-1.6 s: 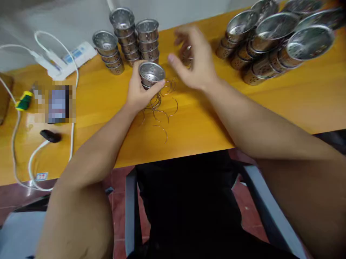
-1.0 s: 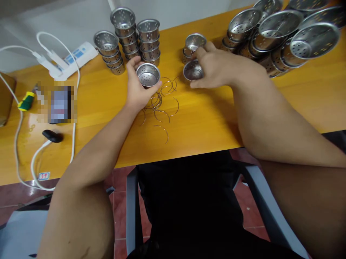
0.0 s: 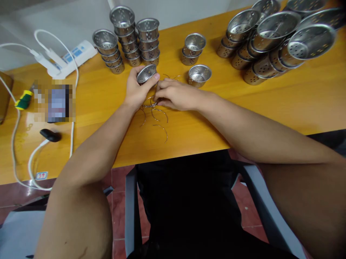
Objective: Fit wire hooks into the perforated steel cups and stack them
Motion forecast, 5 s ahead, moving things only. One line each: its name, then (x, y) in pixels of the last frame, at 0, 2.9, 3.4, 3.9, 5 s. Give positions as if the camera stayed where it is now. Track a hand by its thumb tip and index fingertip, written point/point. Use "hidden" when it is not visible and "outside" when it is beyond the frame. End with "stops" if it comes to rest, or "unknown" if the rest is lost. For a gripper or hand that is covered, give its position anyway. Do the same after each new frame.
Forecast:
perforated steel cup: (147, 75) (151, 77) (151, 73) hidden (154, 80)
curved wire hook: hidden (171, 57) (169, 61) (166, 66) (166, 66)
left hand: (155, 81)/(143, 69) (166, 88)/(148, 65) (163, 84)/(148, 59) unknown
right hand: (157, 104)/(155, 105) (166, 61)/(170, 62) (165, 63)/(170, 65) (162, 66)/(167, 69) (162, 68)/(169, 72)

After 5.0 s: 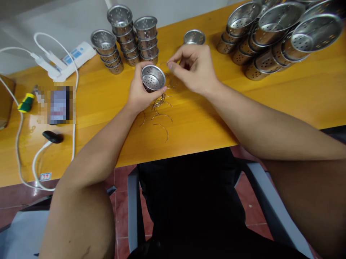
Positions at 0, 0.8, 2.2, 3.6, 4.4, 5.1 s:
perforated steel cup: (153, 78) (157, 80) (156, 81) (154, 78) (222, 13) (217, 31)
curved wire hook: (165, 64) (164, 69) (161, 81) hidden hidden hidden
left hand: (167, 91)/(151, 66) (170, 89)/(155, 70) (165, 95)/(158, 74) (162, 95)/(150, 66) (164, 90)/(152, 60) (166, 89)/(157, 68)
right hand: (161, 67)/(168, 70) (157, 78)/(165, 77) (156, 88)/(166, 83) (154, 95)/(150, 80) (213, 22)/(214, 19) (210, 44)/(209, 41)

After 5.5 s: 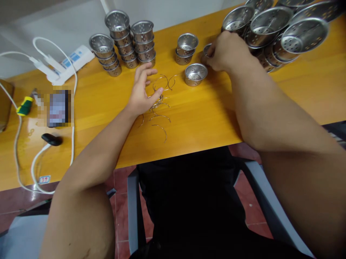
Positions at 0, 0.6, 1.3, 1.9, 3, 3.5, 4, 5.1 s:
perforated steel cup: (212, 41) (215, 53) stops
perforated steel cup: (196, 74) (193, 70) (139, 70) (142, 71) (144, 71) (143, 71) (149, 78) (158, 82)
curved wire hook: hidden hidden hidden hidden (159, 95) (159, 74) (163, 63) (165, 73)
left hand: (161, 92)/(157, 73) (160, 88)/(153, 70) (147, 79)/(137, 66) (151, 81)/(138, 68) (154, 79)/(138, 56) (159, 77)/(138, 58) (161, 88)/(145, 66) (170, 97)/(155, 72)

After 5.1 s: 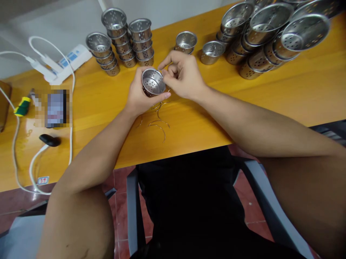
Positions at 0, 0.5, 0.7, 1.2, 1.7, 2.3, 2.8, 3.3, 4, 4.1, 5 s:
perforated steel cup: (153, 83) (148, 81) (153, 83) (152, 82) (150, 82) (147, 79) (149, 79) (149, 80) (150, 76) (160, 58) (209, 45)
curved wire hook: (162, 73) (157, 77) (158, 81) (156, 84) (155, 84) hidden hidden hidden hidden hidden hidden
left hand: (168, 97)/(153, 71) (154, 93)/(153, 74) (161, 99)/(156, 74) (162, 94)/(156, 77) (161, 95)/(153, 72) (158, 87)/(146, 67) (159, 88)/(147, 65) (159, 93)/(147, 66) (160, 96)/(147, 63) (159, 95)/(144, 61) (162, 93)/(156, 75)
right hand: (151, 77)/(160, 74) (156, 82)/(160, 80) (151, 86)/(162, 82) (152, 90)/(163, 84) (151, 90)/(159, 80) (157, 88)/(156, 82) (157, 84)/(154, 85) (152, 86)/(150, 86) (154, 91)/(150, 92) (163, 76)/(155, 77) (207, 52)/(208, 49)

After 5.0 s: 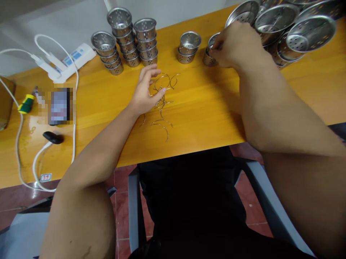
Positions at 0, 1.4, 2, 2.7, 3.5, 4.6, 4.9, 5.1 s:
perforated steel cup: (215, 44) (223, 43) stops
perforated steel cup: (190, 42) (188, 47) (177, 41) (141, 72) (142, 71) (144, 69) (143, 72) (143, 72)
curved wire hook: hidden hidden hidden hidden (161, 91) (161, 84) (163, 80) (165, 76)
left hand: (166, 92)/(160, 74) (165, 93)/(160, 74) (163, 91)/(152, 60) (152, 78)/(144, 63) (153, 81)/(142, 65) (152, 80)/(140, 53) (158, 79)/(147, 50) (158, 79)/(145, 54)
right hand: (212, 52)/(213, 49) (181, 61)/(185, 61) (171, 61)/(174, 57) (161, 107)/(161, 90) (160, 95)/(159, 94) (160, 89)/(160, 87) (161, 85)/(161, 84) (163, 80)/(166, 80)

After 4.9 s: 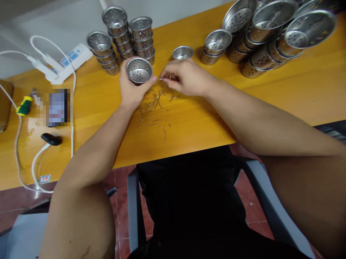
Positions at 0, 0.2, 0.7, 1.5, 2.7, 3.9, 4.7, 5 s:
perforated steel cup: (139, 72) (139, 73) (144, 74) (147, 77) (150, 75) (155, 80) stops
curved wire hook: (160, 80) (162, 76) (166, 62) (166, 54) (160, 61) (163, 69) (162, 73) (160, 78)
left hand: (155, 79)/(143, 50) (155, 79)/(141, 54) (156, 84)/(143, 59) (160, 89)/(146, 64) (164, 84)/(149, 64) (167, 94)/(155, 70) (170, 94)/(156, 73) (162, 94)/(156, 75)
right hand: (157, 85)/(158, 84) (159, 80)/(162, 79) (160, 69)/(172, 68) (166, 62)/(168, 61) (159, 69)/(162, 69) (158, 77)/(163, 77) (156, 79)/(159, 76) (152, 74)/(160, 78)

